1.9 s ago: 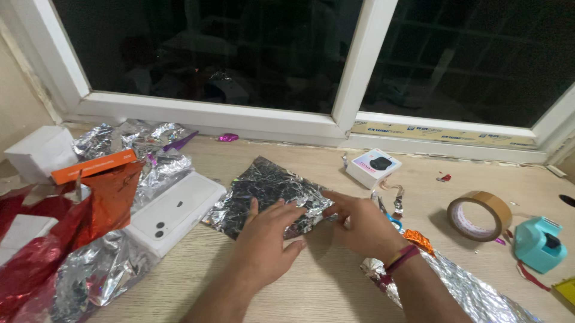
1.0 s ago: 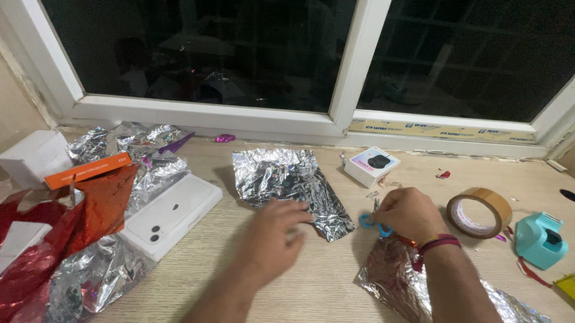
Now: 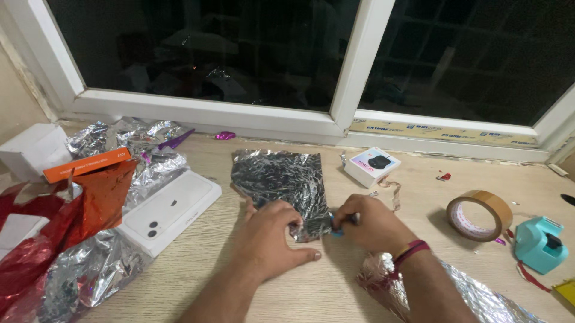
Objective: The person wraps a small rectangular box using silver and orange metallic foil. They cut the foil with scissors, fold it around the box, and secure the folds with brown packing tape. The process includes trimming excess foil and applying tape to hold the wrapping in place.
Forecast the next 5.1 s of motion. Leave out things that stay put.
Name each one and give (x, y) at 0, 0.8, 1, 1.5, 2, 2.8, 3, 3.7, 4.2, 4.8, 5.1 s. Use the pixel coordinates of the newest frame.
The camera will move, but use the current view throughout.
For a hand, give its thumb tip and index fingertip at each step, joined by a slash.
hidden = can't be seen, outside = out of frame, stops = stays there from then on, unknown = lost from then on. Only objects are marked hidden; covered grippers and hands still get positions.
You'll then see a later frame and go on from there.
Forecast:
silver and orange foil sheet: (280, 185) (270, 184) (270, 182) (277, 190) (281, 189) (288, 199) (298, 217) (291, 217) (290, 216) (298, 222) (299, 222)
blue-handled scissors: (336, 222) (337, 225) (343, 211) (354, 212) (363, 221) (374, 215) stops
left hand: (313, 261)/(294, 228) (289, 230)/(289, 226) (291, 224)/(290, 216) (300, 227)/(297, 223) (286, 233)/(287, 216) (236, 228)/(239, 233) (234, 216)/(245, 216) (261, 228)/(260, 195) (241, 223)/(245, 212) (244, 220)/(238, 197) (245, 216)/(238, 197)
right hand: (342, 227)/(335, 221) (346, 235)/(344, 217) (348, 223)/(348, 210) (357, 221)/(363, 211) (363, 226)/(365, 216) (368, 194)/(388, 169) (363, 193)/(369, 179) (315, 243)/(315, 223) (336, 222)/(332, 215) (365, 182)/(398, 155) (361, 184)/(386, 152)

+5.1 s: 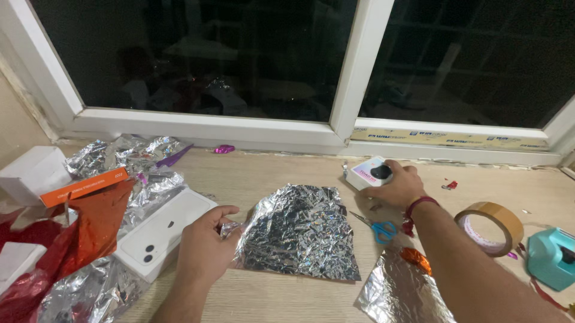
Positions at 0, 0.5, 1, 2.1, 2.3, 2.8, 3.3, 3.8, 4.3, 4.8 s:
silver and orange foil sheet: (298, 235) (261, 245) (284, 260) (283, 277) (284, 274) (283, 267) (271, 277) (268, 265) (277, 289) (280, 293)
small white computer mouse box: (371, 174) (292, 221) (290, 229) (283, 239) (288, 234) (290, 227) (278, 231) (277, 224) (279, 253) (280, 253)
left hand: (243, 229)/(236, 210) (244, 233)/(236, 208) (242, 231)/(233, 212) (238, 228)/(226, 208) (237, 230)/(228, 216) (242, 231)/(231, 225) (250, 229)/(229, 209) (233, 232)/(235, 230) (239, 223)/(239, 224) (238, 247)/(229, 248)
right hand: (361, 195)/(386, 162) (290, 254)/(297, 198) (297, 262)/(305, 212) (296, 265)/(293, 219) (297, 261)/(303, 220) (298, 257)/(301, 216) (293, 276)/(287, 220) (301, 256)/(294, 206) (315, 274)/(283, 228) (307, 277)/(290, 215)

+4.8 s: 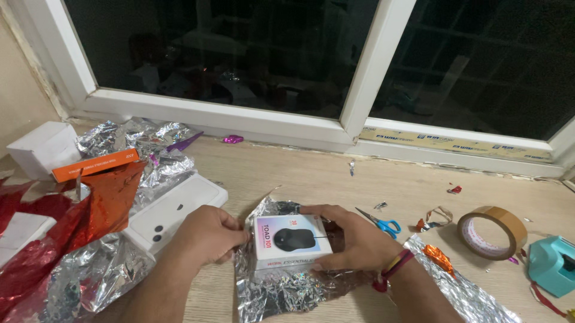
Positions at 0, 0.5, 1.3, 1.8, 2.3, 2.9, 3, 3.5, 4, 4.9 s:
silver and orange foil sheet: (286, 283) (282, 276) (282, 278) (283, 277) (281, 278) (283, 278) (284, 278) (286, 278) (283, 275) (275, 274)
small white computer mouse box: (291, 242) (288, 239) (288, 240) (289, 239) (287, 242) (289, 240) (288, 240) (285, 242) (284, 238) (276, 236)
left hand: (246, 235)/(237, 235) (242, 225)/(234, 234) (247, 230)/(247, 233) (248, 231)/(249, 228) (259, 234)/(252, 232) (269, 233)/(249, 244) (270, 233)/(244, 247) (241, 205)/(238, 231) (233, 274)/(247, 256) (227, 260)/(241, 233)
right hand: (316, 268)/(301, 206) (311, 268)/(301, 213) (308, 273)/(299, 216) (310, 272)/(299, 214) (308, 273)/(297, 215) (307, 274)/(298, 214) (306, 274)/(299, 214) (300, 256)/(300, 238) (332, 295)/(323, 270) (296, 268)/(301, 215)

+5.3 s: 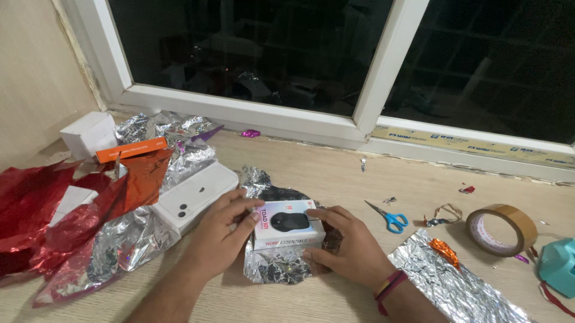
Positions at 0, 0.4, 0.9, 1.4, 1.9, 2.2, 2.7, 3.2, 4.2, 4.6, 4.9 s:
silver and orange foil sheet: (286, 260) (279, 264) (276, 264) (279, 264) (283, 261) (284, 258) (281, 262) (282, 259) (282, 260) (283, 259) (280, 243)
left hand: (254, 216)/(258, 203) (242, 225)/(247, 194) (248, 220)/(245, 210) (245, 252)/(244, 236) (257, 250)/(249, 232) (254, 257)/(258, 249) (266, 298)/(262, 263) (264, 290)/(252, 270) (254, 288)/(255, 261) (252, 264)/(250, 260) (250, 245)/(247, 241)
right hand: (307, 256)/(308, 211) (307, 258)/(301, 219) (305, 263)/(301, 219) (307, 266)/(304, 235) (305, 263)/(301, 238) (307, 260)/(302, 238) (305, 261)/(303, 237) (305, 260)/(303, 237) (304, 272)/(303, 231) (301, 277)/(300, 231) (288, 292)/(294, 234)

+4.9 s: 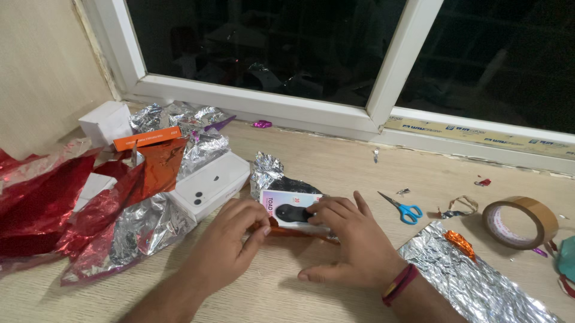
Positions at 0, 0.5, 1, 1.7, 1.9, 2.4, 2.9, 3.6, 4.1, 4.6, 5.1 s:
silver and orange foil sheet: (295, 231) (328, 227) (329, 221) (327, 220) (333, 221) (314, 226) (339, 222) (340, 220) (342, 219) (327, 228) (308, 245)
small white computer mouse box: (292, 212) (327, 210) (329, 205) (328, 204) (328, 204) (324, 200) (336, 203) (333, 201) (331, 200) (320, 203) (311, 216)
left hand: (266, 231)/(263, 227) (305, 225)/(302, 223) (310, 215)/(312, 204) (308, 209)/(318, 210) (323, 222)/(320, 199) (315, 214)/(322, 202) (309, 215)/(324, 216) (309, 212)/(323, 216) (329, 220)/(319, 216) (298, 202)/(296, 201) (295, 195)/(297, 193)
right hand: (303, 278)/(309, 222) (355, 229)/(351, 223) (351, 218)/(351, 219) (348, 213)/(352, 208) (350, 213)/(352, 210) (330, 230)/(323, 222) (384, 215)/(384, 214) (372, 211)/(369, 205) (347, 226)/(344, 210) (358, 203)/(349, 206) (362, 201)/(374, 177)

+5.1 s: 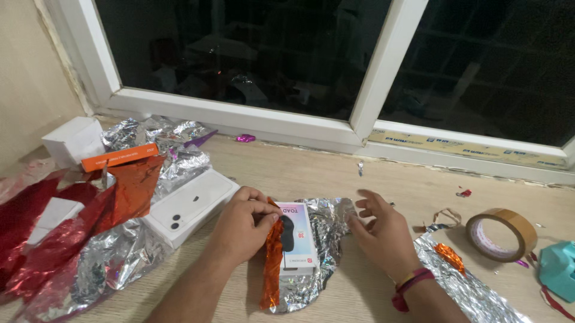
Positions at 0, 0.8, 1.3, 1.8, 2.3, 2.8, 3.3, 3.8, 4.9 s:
silver and orange foil sheet: (292, 269) (288, 263) (290, 241) (297, 239) (299, 234) (301, 232) (305, 231) (317, 247) (301, 230)
small white computer mouse box: (295, 238) (303, 243) (303, 254) (305, 255) (304, 257) (302, 258) (305, 257) (318, 226) (322, 226)
left hand: (277, 216)/(279, 213) (288, 221)/(295, 215) (290, 228)/(292, 196) (294, 226)/(295, 220) (303, 236)/(292, 227) (305, 238)/(285, 204) (292, 221)/(288, 221) (281, 227)/(294, 216) (284, 224)/(289, 199)
right hand: (347, 219)/(357, 193) (341, 208)/(348, 187) (316, 228)/(314, 195) (331, 217)/(326, 200) (307, 215)/(312, 192) (294, 208)/(295, 207) (337, 187)/(348, 180) (293, 234)/(307, 208) (315, 253)/(297, 224)

